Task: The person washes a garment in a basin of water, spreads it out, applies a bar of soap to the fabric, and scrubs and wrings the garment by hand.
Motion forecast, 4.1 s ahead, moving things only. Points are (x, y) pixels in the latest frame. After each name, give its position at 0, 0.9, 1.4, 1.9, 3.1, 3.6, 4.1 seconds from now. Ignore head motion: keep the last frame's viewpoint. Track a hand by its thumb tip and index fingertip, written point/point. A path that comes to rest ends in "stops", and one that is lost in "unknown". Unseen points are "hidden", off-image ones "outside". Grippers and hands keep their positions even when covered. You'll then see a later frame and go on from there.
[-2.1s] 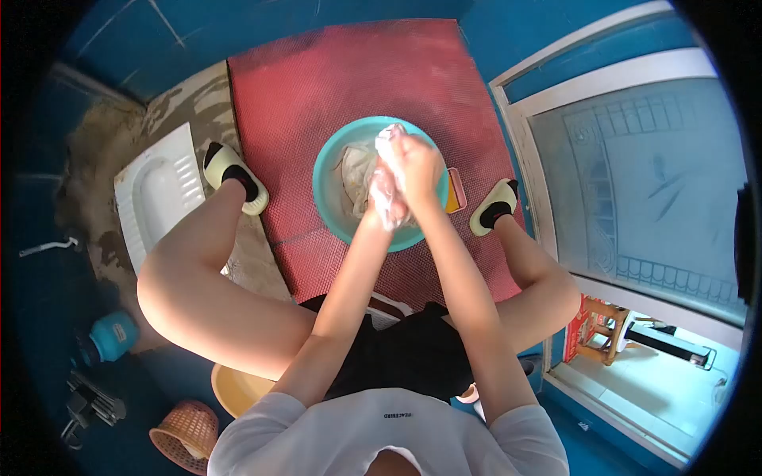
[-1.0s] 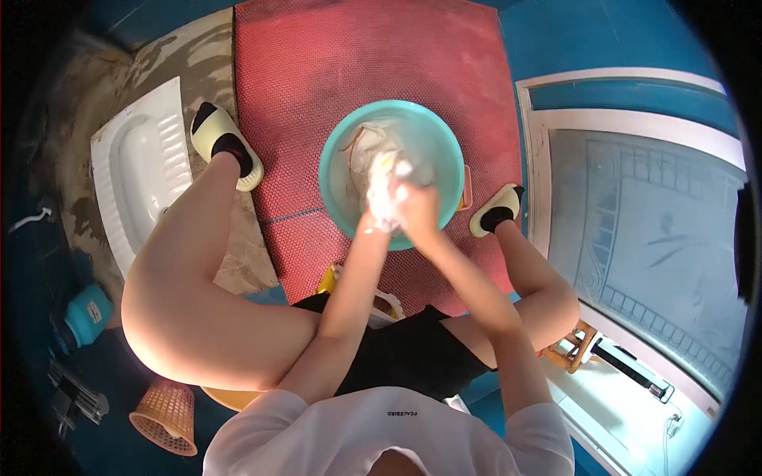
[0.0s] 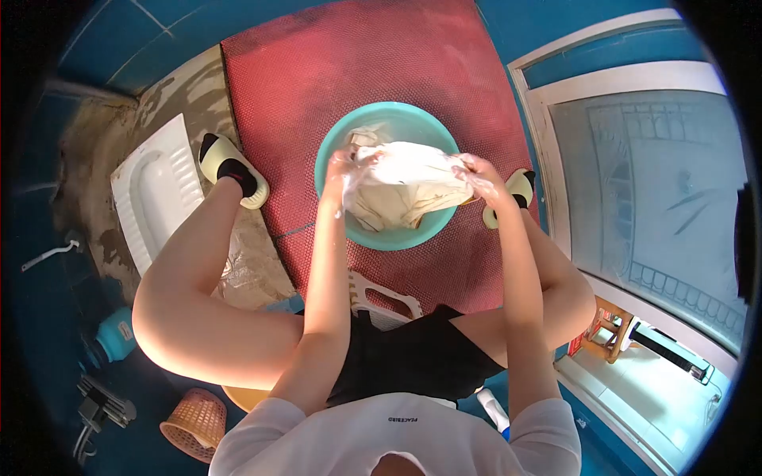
white patterned garment: (402, 181) (383, 189) (399, 172) (389, 153) (398, 178) (398, 180) (393, 174)
left hand: (378, 160)/(364, 153) (371, 156)/(365, 143) (373, 135)/(379, 143) (385, 146)/(399, 144) (374, 170)/(380, 170) (389, 143)/(394, 146) (374, 158)/(366, 139)
right hand: (456, 159)/(452, 159) (403, 165)/(409, 159) (433, 156)/(428, 157) (382, 162)/(391, 164) (382, 156)/(382, 163) (421, 146)/(416, 159) (412, 173)/(425, 151)

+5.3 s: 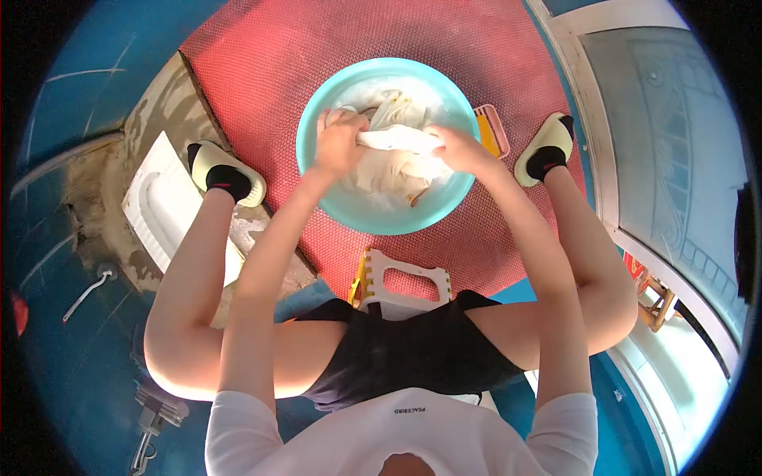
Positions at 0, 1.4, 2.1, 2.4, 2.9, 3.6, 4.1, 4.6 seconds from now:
white patterned garment: (395, 145) hidden (392, 146) (388, 151) (390, 149) (393, 162) (393, 163) (416, 208)

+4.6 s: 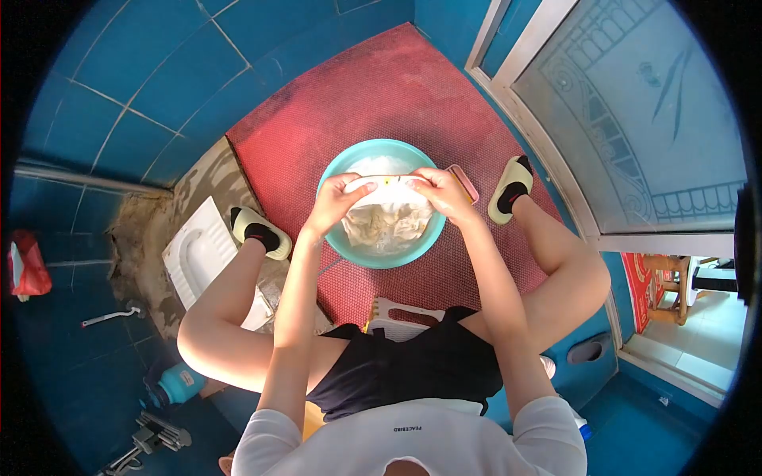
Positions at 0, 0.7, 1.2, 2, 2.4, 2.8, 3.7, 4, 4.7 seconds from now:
left hand: (372, 190)/(370, 189) (393, 183)/(393, 196) (380, 190)/(385, 192) (381, 187)/(390, 193) (370, 170)/(386, 172) (381, 182)/(396, 190) (386, 190)/(400, 203) (378, 180)/(394, 196) (365, 169)/(384, 177)
right hand: (410, 183)/(407, 187) (407, 177)/(403, 178) (410, 174)/(411, 175) (414, 170)/(410, 174) (409, 176)/(400, 182) (397, 188)/(398, 201) (396, 196)/(397, 203) (403, 185)/(396, 196) (428, 167)/(413, 180)

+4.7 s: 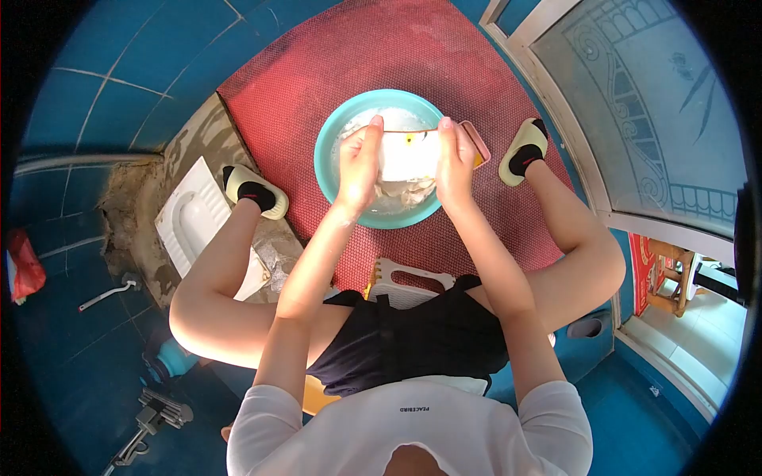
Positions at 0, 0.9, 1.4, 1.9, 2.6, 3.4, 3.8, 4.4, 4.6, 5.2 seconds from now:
white patterned garment: (407, 161) (391, 168) (368, 151) (367, 155) (365, 156) (363, 154) (360, 155) (377, 162) (382, 152) (387, 138)
left hand: (374, 121)/(396, 131) (377, 135)/(395, 140) (346, 125)/(367, 130) (363, 138)/(372, 127) (352, 131)/(366, 134) (341, 129)/(356, 130) (341, 128)/(352, 131) (348, 131)/(360, 129) (354, 119)/(371, 117) (350, 145)/(336, 149)
right hand: (448, 122)/(430, 135) (377, 160)/(393, 172) (350, 159)/(371, 170) (347, 159)/(363, 167) (347, 168)/(360, 175) (345, 156)/(353, 162) (344, 161)/(357, 173) (348, 145)/(355, 151) (398, 90)/(395, 117) (448, 61)/(438, 84)

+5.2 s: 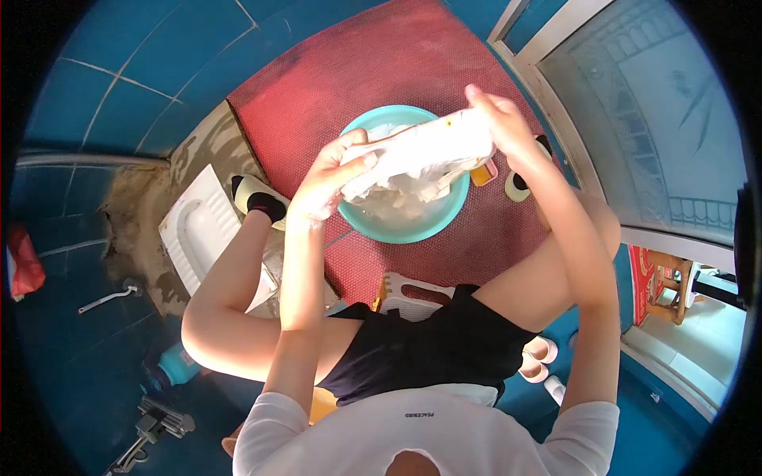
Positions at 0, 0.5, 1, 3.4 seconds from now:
white patterned garment: (414, 157) (408, 159) (449, 138) (416, 167)
left hand: (381, 162)/(365, 165) (396, 119)/(391, 122) (406, 116)/(422, 127) (394, 137)/(412, 141)
right hand: (473, 85)/(461, 106) (424, 132)/(419, 138) (485, 74)/(467, 86) (398, 202)/(408, 197)

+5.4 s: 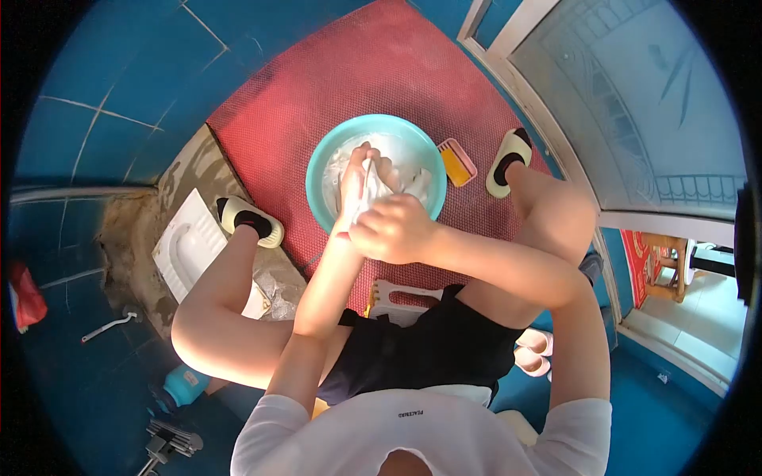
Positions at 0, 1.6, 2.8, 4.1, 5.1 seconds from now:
white patterned garment: (381, 184) (385, 182) (375, 173) (384, 188) (392, 171)
left hand: (363, 167)/(380, 148) (373, 157)/(390, 156) (362, 155)/(385, 152) (380, 176)/(386, 152) (362, 135)/(386, 152)
right hand: (351, 218)/(368, 211) (371, 182)/(378, 177) (361, 211)/(368, 208) (364, 174)/(378, 180) (382, 171)/(377, 146)

